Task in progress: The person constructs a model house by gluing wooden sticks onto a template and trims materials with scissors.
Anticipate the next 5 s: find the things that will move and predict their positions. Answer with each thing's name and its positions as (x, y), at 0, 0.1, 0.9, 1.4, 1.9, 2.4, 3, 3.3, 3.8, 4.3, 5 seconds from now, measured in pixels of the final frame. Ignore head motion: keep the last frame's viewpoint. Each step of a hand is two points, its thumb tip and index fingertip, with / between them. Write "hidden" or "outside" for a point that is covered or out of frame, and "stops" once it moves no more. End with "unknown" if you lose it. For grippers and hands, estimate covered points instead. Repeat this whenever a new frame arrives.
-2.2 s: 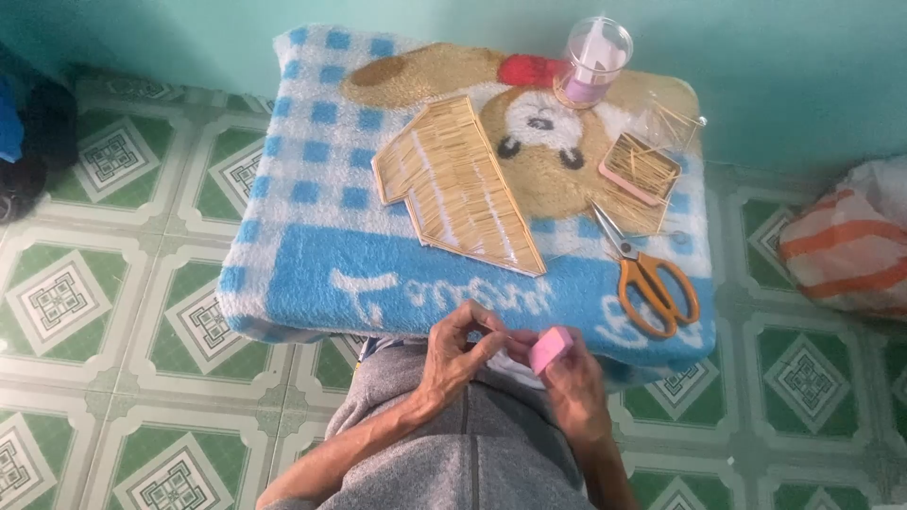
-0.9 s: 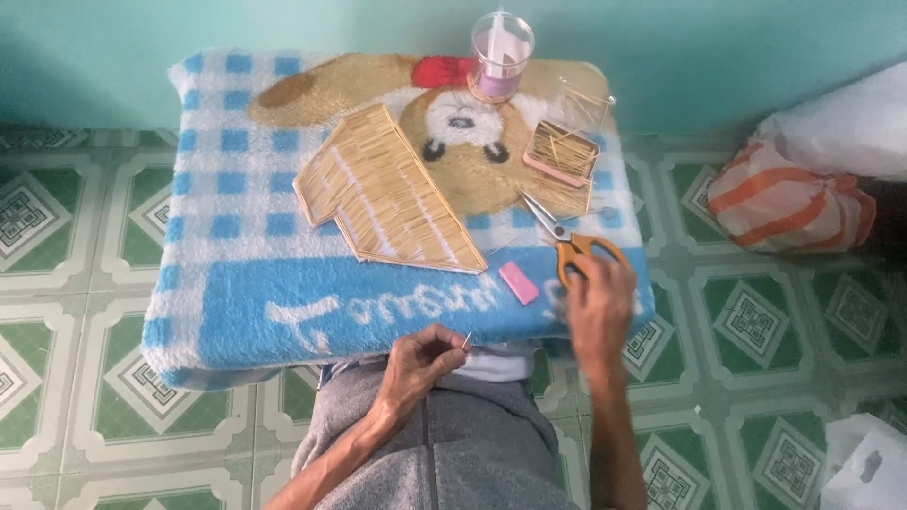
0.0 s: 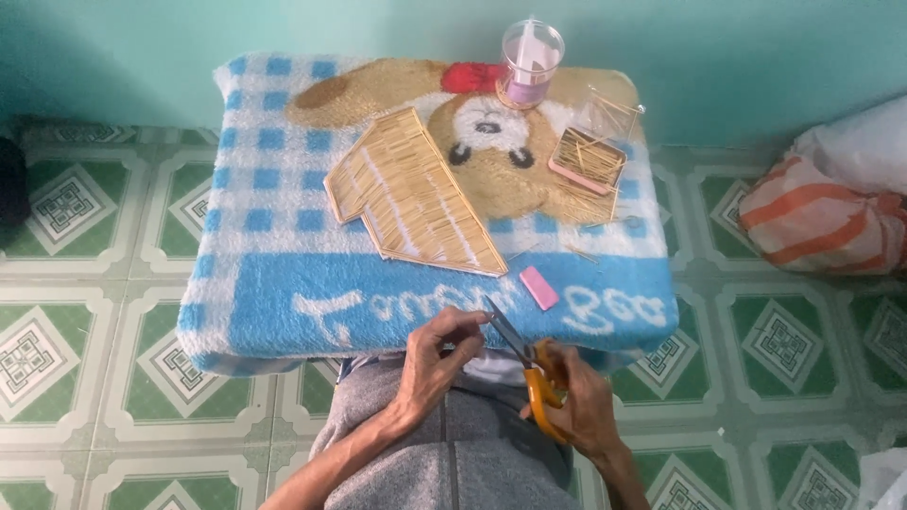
orange-handled scissors: (534, 371) (534, 372) (572, 310) (589, 257) stops
thin wooden stick: (490, 317) (492, 318) hidden hidden (478, 307) (480, 273) (478, 273) (480, 271) (482, 271) stops
left hand: (482, 343)/(488, 316) (486, 343)/(491, 317) (510, 320)/(515, 311) (479, 340)/(486, 335) (469, 310)/(474, 312) (465, 267)/(467, 264) (459, 266)/(462, 267) (460, 265)/(462, 268) (469, 266)/(471, 262) stops
right hand: (514, 405)/(542, 348) (510, 405)/(541, 347) (568, 331)/(590, 312) (503, 330)/(501, 321) (482, 309)/(480, 311) (498, 272)/(501, 272) (495, 272)/(502, 272) (494, 270)/(499, 271) (496, 270)/(500, 271) (498, 271)/(501, 271) (503, 265)/(510, 266)

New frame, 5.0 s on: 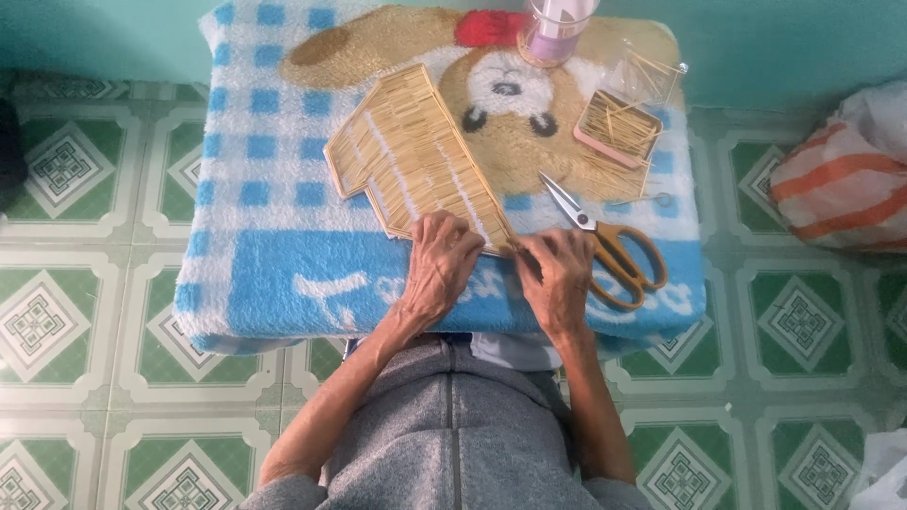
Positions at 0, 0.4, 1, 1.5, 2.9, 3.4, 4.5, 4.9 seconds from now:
thin wooden stick: (493, 252) (491, 252) (493, 252) (497, 251) (498, 251) (490, 249) (491, 327) (458, 298)
left hand: (481, 245)/(480, 246) (480, 246)/(480, 247) (481, 246)/(480, 246) (481, 244)/(481, 245) (481, 243)/(482, 246) (472, 238)/(474, 240) (493, 345)/(494, 328) (434, 298)/(439, 302)
right hand: (511, 246)/(518, 247) (517, 245)/(508, 235) (509, 249)/(512, 244) (533, 258)/(540, 254) (548, 250)/(559, 256) (569, 252)/(571, 250) (489, 331)/(496, 325) (479, 284)/(479, 284)

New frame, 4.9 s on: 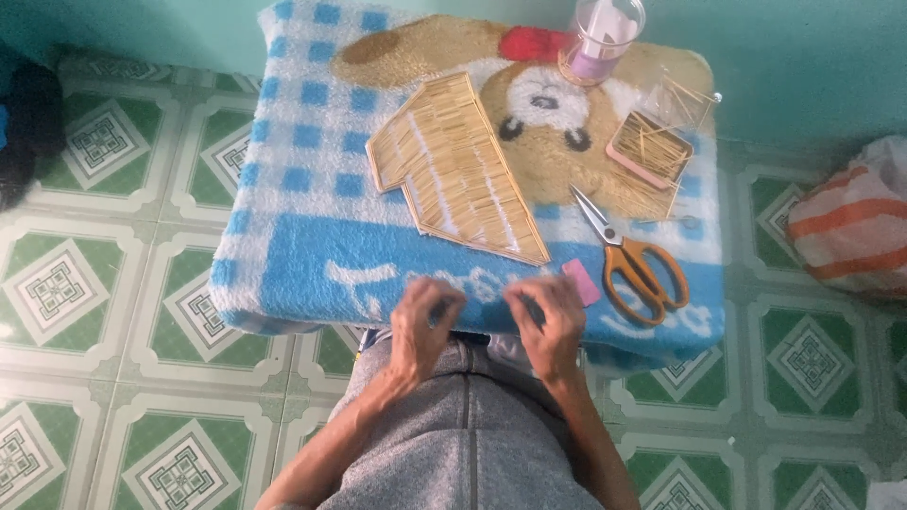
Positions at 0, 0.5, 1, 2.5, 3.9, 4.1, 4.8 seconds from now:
thin wooden stick: (486, 297) (465, 246) hidden hidden (549, 341) (521, 291) (464, 243)
left hand: (460, 296)/(465, 300) (444, 270)/(437, 274) (451, 272)/(450, 276) (519, 355)/(520, 349) (528, 346)/(541, 322) (443, 261)/(444, 270) (445, 239)/(441, 227)
right hand: (508, 286)/(508, 286) (485, 248)/(489, 250) (472, 276)/(476, 278) (582, 359)/(578, 358) (570, 351)/(565, 353) (543, 289)/(542, 291) (488, 244)/(491, 245)

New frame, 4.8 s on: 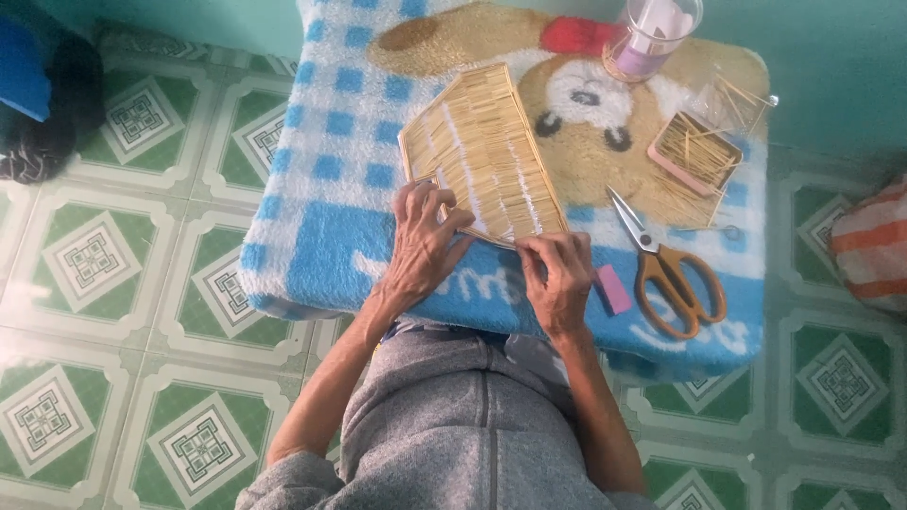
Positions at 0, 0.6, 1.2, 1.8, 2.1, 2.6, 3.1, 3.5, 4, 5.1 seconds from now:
pink sanding block: (612, 289) (612, 289) (612, 289) (612, 289) (612, 289) (598, 277) (513, 308) (547, 313) (531, 327) (611, 274)
thin wooden stick: (492, 239) (466, 231) (462, 230) (461, 230) (468, 234) (471, 266) (495, 292) (516, 315) (539, 312) (488, 309)
left hand: (471, 235)/(468, 222) (434, 225)/(444, 219) (432, 224)/(445, 220) (435, 220)/(445, 217) (458, 227)/(461, 231) (458, 264)/(460, 265) (517, 336)/(523, 321) (517, 347)/(525, 301) (521, 348)/(534, 315) (484, 319)/(491, 307)
right hand: (517, 242)/(519, 244) (484, 237)/(486, 238) (480, 236)/(482, 236) (479, 235)/(481, 235) (479, 235)/(481, 236) (582, 276)/(600, 262) (527, 322)/(513, 309) (573, 333)/(553, 321) (538, 335)/(539, 338) (600, 283)/(615, 275)

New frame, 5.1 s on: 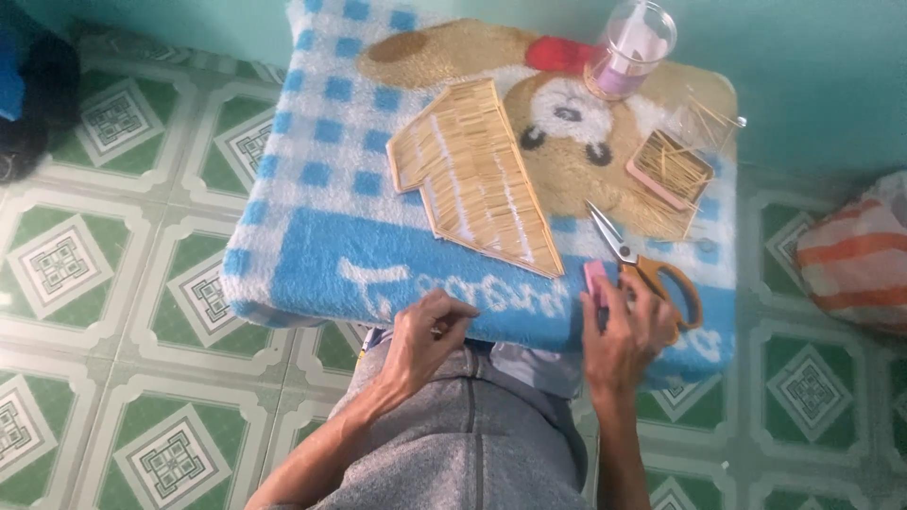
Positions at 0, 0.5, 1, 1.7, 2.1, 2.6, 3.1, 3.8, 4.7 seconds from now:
thin wooden stick: (475, 313) (460, 281) (447, 237) stops
left hand: (471, 323)/(478, 312) (447, 277)/(452, 279) (417, 237)/(428, 226) (415, 247)/(429, 229) (417, 243)/(432, 220) (419, 244)/(431, 224) (419, 245)/(431, 222) (418, 243)/(429, 227) (423, 236)/(419, 240)
right hand: (585, 289)/(599, 281) (462, 281)/(461, 283) (461, 237)/(461, 239) (454, 233)/(456, 233) stops

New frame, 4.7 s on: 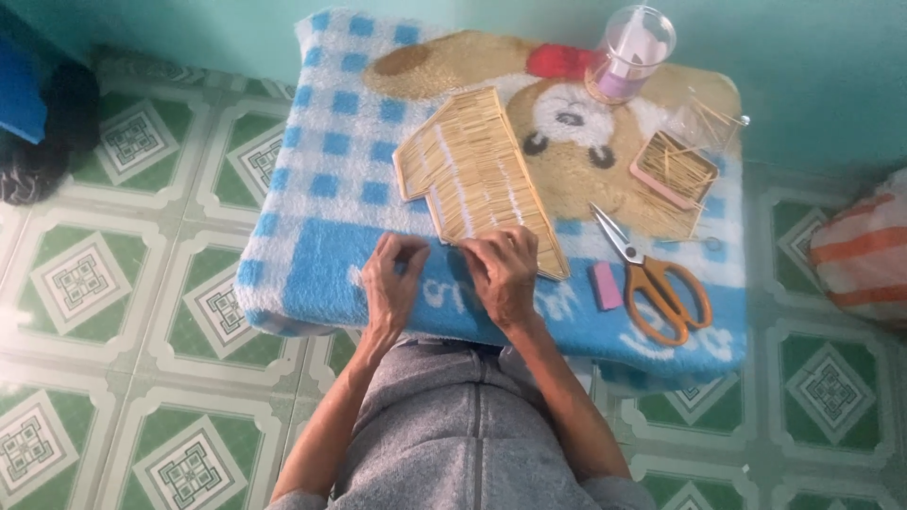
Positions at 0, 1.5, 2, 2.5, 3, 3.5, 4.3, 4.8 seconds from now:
thin wooden stick: (453, 245) (468, 247) (468, 247) (468, 247) (468, 247) (514, 266) (524, 266) (529, 272)
left hand: (432, 246)/(427, 250) (427, 248)/(434, 230) (437, 250)/(437, 239) (435, 250)/(439, 239) (436, 247)/(441, 239) (498, 259)/(501, 250) (498, 254)/(506, 247) (505, 269)/(505, 270)
right hand: (461, 245)/(459, 244) (570, 281)/(578, 241) (526, 266)/(537, 246) (494, 258)/(498, 246) (496, 251)/(498, 246) (535, 269)/(541, 266) (547, 280)/(551, 282) (557, 283)/(562, 288)

